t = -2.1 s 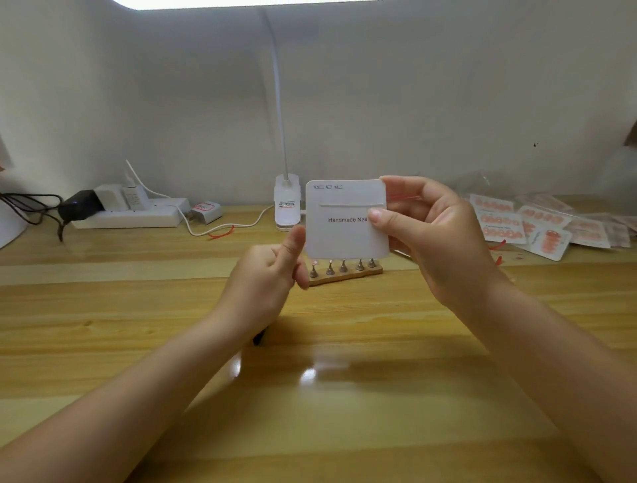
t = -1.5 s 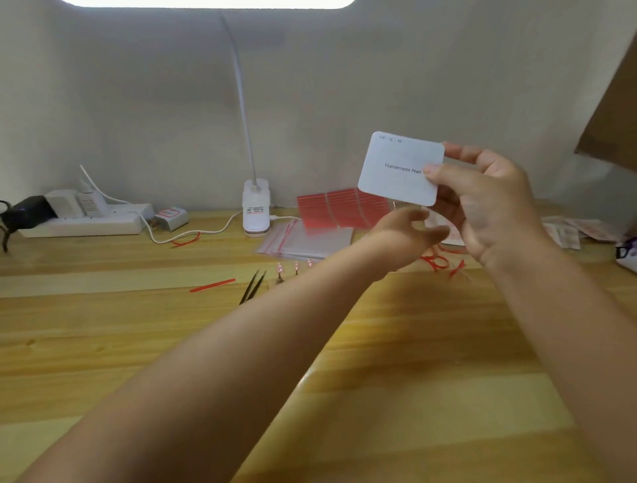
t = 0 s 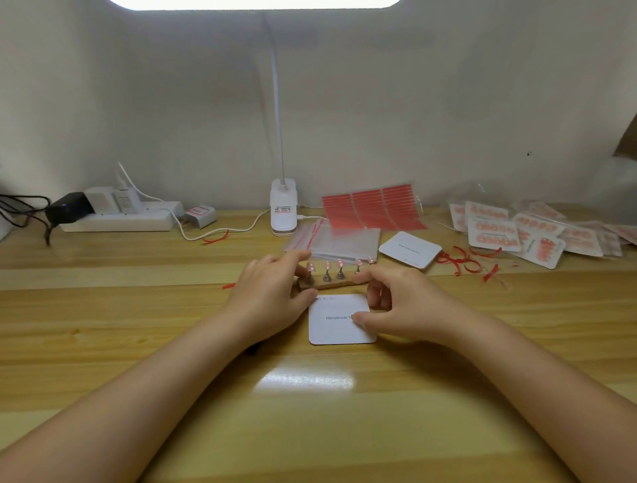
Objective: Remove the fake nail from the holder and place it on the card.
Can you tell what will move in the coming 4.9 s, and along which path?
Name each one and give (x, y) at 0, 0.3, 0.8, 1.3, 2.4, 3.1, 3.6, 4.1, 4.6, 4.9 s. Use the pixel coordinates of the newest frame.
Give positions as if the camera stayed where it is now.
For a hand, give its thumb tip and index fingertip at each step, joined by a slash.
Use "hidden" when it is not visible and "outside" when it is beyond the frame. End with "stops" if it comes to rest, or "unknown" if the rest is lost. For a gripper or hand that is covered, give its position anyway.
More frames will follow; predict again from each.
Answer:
white Handmade Nail card: (340, 319) (331, 316) (331, 316) (331, 316) (331, 316) (331, 316) (331, 315) (344, 321) (337, 285) (341, 269)
wooden nail holder base: (336, 282) (337, 280) (357, 275) (344, 283) stops
pink fake nail: (311, 267) (311, 267) (337, 276) (345, 270) (319, 261) (298, 265) (299, 267) (307, 267) (317, 266) (320, 246)
small metal nail stand: (310, 278) (310, 278) (343, 282) (347, 278) (347, 271) (314, 277) stops
left hand: (317, 281)/(313, 241) (321, 276)/(313, 234) (348, 303)/(336, 250) (321, 276)/(316, 241) (322, 264)/(309, 226) (301, 264)/(284, 231) (303, 265)/(286, 229) (313, 269)/(293, 223) (321, 271)/(298, 216) (321, 253)/(294, 200)
right hand: (351, 313)/(349, 283) (348, 283)/(350, 288) (335, 286)/(331, 285) (346, 278)/(343, 279) (347, 281)/(345, 281) (312, 271)/(317, 280) (327, 323)/(350, 297) (338, 348)/(356, 294) (328, 314)/(357, 242) (338, 273)/(333, 257)

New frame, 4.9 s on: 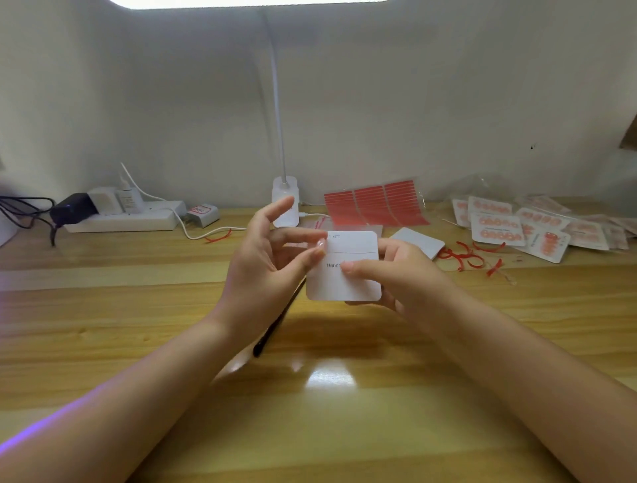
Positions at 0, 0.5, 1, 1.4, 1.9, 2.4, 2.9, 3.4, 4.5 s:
white Handmade Nail card: (343, 266) (365, 226) (364, 224) (354, 234) (348, 236) (355, 232) (350, 243) (348, 242) (345, 250)
pink fake nail: (321, 243) (292, 192) (308, 201) (319, 212) (324, 216) (331, 214) (325, 226) (326, 225) (320, 232)
left hand: (323, 250)/(295, 198) (284, 189)/(283, 173) (302, 198)/(284, 156) (318, 213)/(290, 157) (322, 216)/(307, 172) (331, 230)/(286, 158) (332, 233)/(311, 171) (328, 224)/(310, 176) (319, 227)/(299, 197)
right hand: (340, 269)/(335, 254) (364, 229)/(359, 211) (363, 225)/(357, 204) (350, 233)/(345, 211) (342, 234)/(339, 210) (352, 232)/(347, 205) (344, 229)/(337, 213) (340, 230)/(339, 215) (343, 240)/(335, 224)

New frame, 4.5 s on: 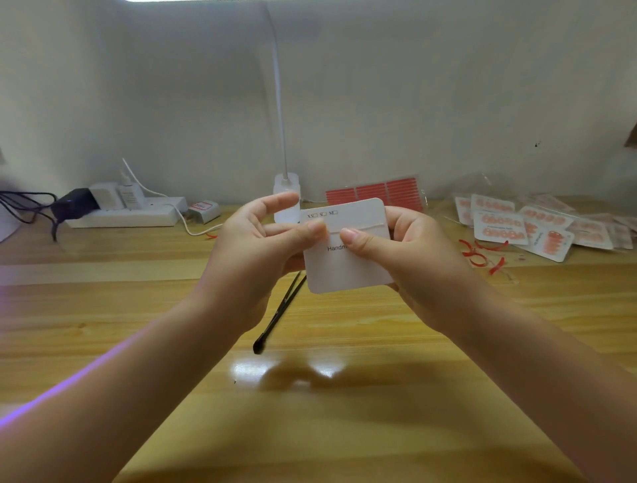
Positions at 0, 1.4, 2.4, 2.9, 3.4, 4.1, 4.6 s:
white Handmade Nail card: (346, 246) (336, 327) stops
pink fake nail: (320, 228) hidden (324, 310) stops
pink fake nail: hidden (343, 258) (343, 258) (358, 262) (339, 269) (330, 272) (323, 265)
small metal nail stand: (342, 269) (342, 269) (342, 269) (358, 272) (349, 276) (335, 282) (332, 273)
black tweezers: (280, 312) hidden (256, 272) (241, 296) stops
left hand: (320, 223)/(300, 193) (333, 278)/(314, 240) (320, 275)/(317, 230) (322, 279)/(330, 242) (342, 286)/(332, 233) (320, 268)/(319, 234) (319, 258)/(304, 227)
right hand: (344, 236)/(336, 220) (364, 276)/(366, 285) (362, 271)/(355, 266) (353, 264)/(353, 269) (342, 277)/(339, 280) (338, 281)/(332, 280) (337, 279)/(330, 274)

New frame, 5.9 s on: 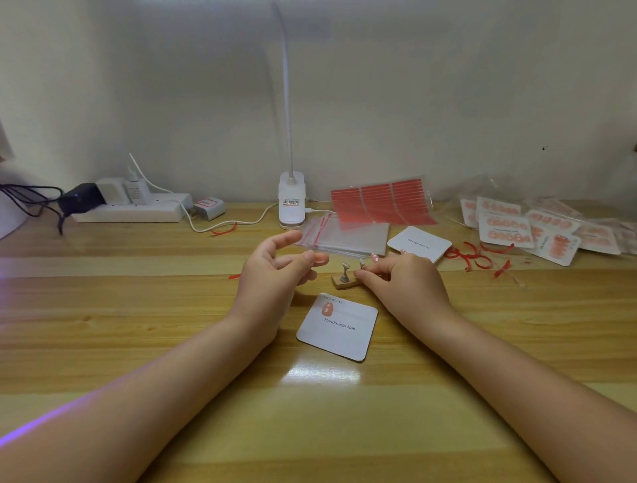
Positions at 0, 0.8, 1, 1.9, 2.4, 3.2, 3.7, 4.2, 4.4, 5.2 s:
white Handmade Nail card: (338, 326) (338, 326) (338, 326) (341, 325) (341, 319) (336, 319) (341, 276) (364, 267) (370, 262) (356, 246)
pink fake nail: (327, 309) (327, 309) (327, 309) (330, 307) (335, 302) (329, 278) (325, 262) (345, 253) (351, 249) (336, 234)
pink fake nail: (315, 256) (337, 269) (339, 270) (326, 273) (328, 267) (323, 268) (314, 247) (320, 236) (325, 245) (316, 238)
left hand: (315, 250)/(302, 231) (339, 269)/(327, 223) (340, 274)/(330, 223) (329, 274)/(318, 238) (328, 270)/(312, 236) (322, 272)/(313, 227) (317, 251)/(294, 210) (321, 242)/(294, 202) (329, 251)/(301, 209) (319, 241)/(298, 206)
right hand: (357, 267)/(358, 269) (337, 275)/(334, 279) (341, 272)/(336, 277) (341, 345)/(351, 297) (339, 335)/(344, 289) (324, 334)/(324, 246) (334, 274)/(361, 245) (346, 250)/(352, 239) (349, 247)/(359, 233) (362, 251)/(348, 226)

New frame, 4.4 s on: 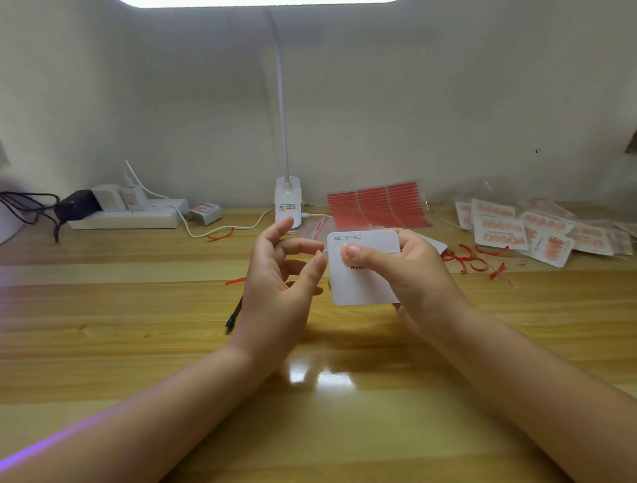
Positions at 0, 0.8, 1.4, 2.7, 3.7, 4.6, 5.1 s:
white Handmade Nail card: (365, 267) (351, 250) (339, 256) (337, 261) (344, 258) (339, 273) (338, 273)
pink fake nail: (346, 254) (331, 239) (320, 246) hidden (335, 245) hidden hidden
pink fake nail: (320, 250) (311, 243) (316, 236) hidden (323, 246) hidden hidden
left hand: (324, 256)/(296, 215) (314, 246)/(293, 212) (311, 236)/(313, 226) (318, 238)/(317, 223) (319, 240)/(300, 201) (326, 254)/(324, 214) (326, 251)/(324, 215)
right hand: (344, 252)/(355, 238) (357, 256)/(343, 231) (340, 256)/(336, 229) (340, 262)/(324, 235) (346, 259)/(335, 236) (339, 256)/(326, 248) (337, 257)/(329, 251)

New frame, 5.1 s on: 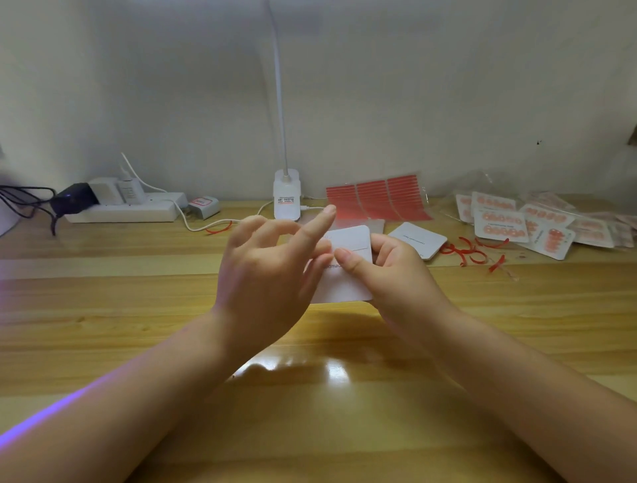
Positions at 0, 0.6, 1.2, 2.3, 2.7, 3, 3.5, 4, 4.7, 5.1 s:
white Handmade Nail card: (337, 265) (350, 273) (351, 280) (338, 317) stops
pink fake nail: hidden (340, 261) (341, 266) (330, 304) stops
pink fake nail: hidden (331, 262) (331, 267) (322, 303) stops
pink fake nail: hidden hidden hidden (370, 255) (371, 255) (372, 255) (371, 254) (340, 262) (334, 267) (312, 251)
small metal nail stand: hidden hidden hidden hidden (372, 264) (373, 264) (373, 262) (344, 269) (339, 273) (364, 248)
left hand: (325, 243)/(323, 206) (335, 261)/(312, 228) (338, 268)/(313, 232) (315, 286)/(313, 241) (340, 287)/(330, 231) (348, 292)/(328, 230) (351, 293)/(325, 232) (338, 279)/(331, 225) (328, 271)/(324, 228) (309, 253)/(301, 221)
right hand: (336, 250)/(328, 243) (341, 258)/(334, 252) (342, 263)/(338, 258) (366, 267)/(370, 275) (365, 259)/(371, 271) (368, 257)/(370, 265) (373, 256)/(371, 260) (344, 269)/(342, 267) (338, 278)/(338, 275) (362, 254)/(362, 255)

